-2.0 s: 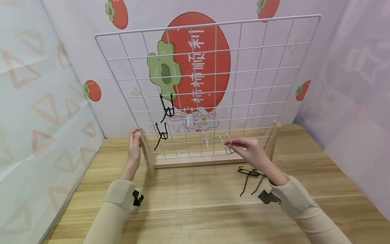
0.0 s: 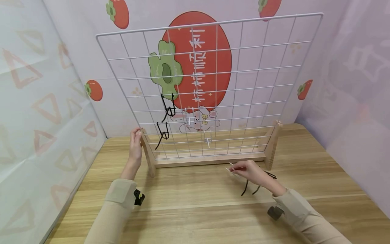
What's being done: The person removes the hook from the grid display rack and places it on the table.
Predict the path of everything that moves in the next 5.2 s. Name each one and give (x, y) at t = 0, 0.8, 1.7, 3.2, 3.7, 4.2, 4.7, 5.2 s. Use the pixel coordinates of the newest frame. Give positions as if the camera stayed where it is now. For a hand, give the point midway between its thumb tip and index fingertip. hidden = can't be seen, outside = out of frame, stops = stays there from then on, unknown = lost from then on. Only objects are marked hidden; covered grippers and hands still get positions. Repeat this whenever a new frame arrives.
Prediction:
right hand: (233, 173) (235, 176) (233, 179) (233, 187) (231, 184) (227, 175) (224, 166) (218, 157)

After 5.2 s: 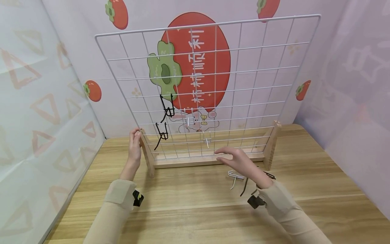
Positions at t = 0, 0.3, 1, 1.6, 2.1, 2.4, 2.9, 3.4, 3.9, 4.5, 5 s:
right hand: (217, 157) (213, 154) (208, 149) (206, 148) (206, 148) (206, 146) (207, 142) (207, 138) (208, 137) (209, 142) (211, 148)

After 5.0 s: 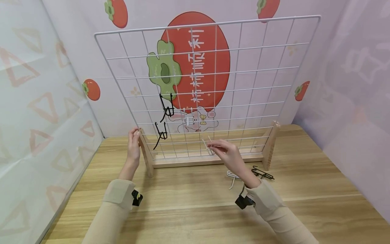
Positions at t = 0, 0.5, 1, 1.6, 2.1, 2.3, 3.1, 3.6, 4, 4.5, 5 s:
white wire hook: (210, 147) (211, 153) (213, 160) (214, 165) (215, 167) (215, 168) (215, 170) (214, 171) (214, 172) (215, 173) (216, 175)
right hand: (210, 148) (211, 153) (212, 159) (214, 163) (214, 166) (215, 167) (216, 173) (216, 179) (216, 182) (216, 184) (214, 179)

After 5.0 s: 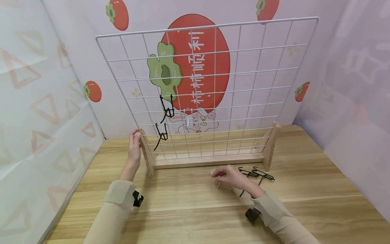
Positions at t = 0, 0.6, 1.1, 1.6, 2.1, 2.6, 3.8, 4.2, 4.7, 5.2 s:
right hand: (215, 179) (210, 173) (206, 163) (202, 155) (198, 145) (196, 136) (187, 127) (186, 127) (186, 126) (186, 122)

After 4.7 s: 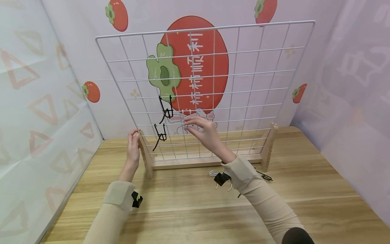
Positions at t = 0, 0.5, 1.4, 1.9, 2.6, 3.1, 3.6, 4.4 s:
white wire hook: (188, 122) (187, 121) (188, 119) (187, 120) (189, 127) (190, 135) (192, 143) (195, 157)
right hand: (184, 127) (185, 123) (187, 115) (188, 118) (190, 129) (190, 136) (192, 143) (194, 157)

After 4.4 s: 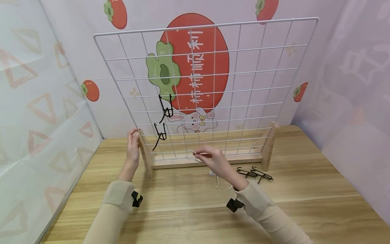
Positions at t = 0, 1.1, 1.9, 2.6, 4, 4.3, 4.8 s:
white wire hook: (195, 157) (198, 169) (201, 175) (203, 179) (202, 181) stops
right hand: (194, 156) (199, 169) (201, 175) (202, 179) (204, 191) stops

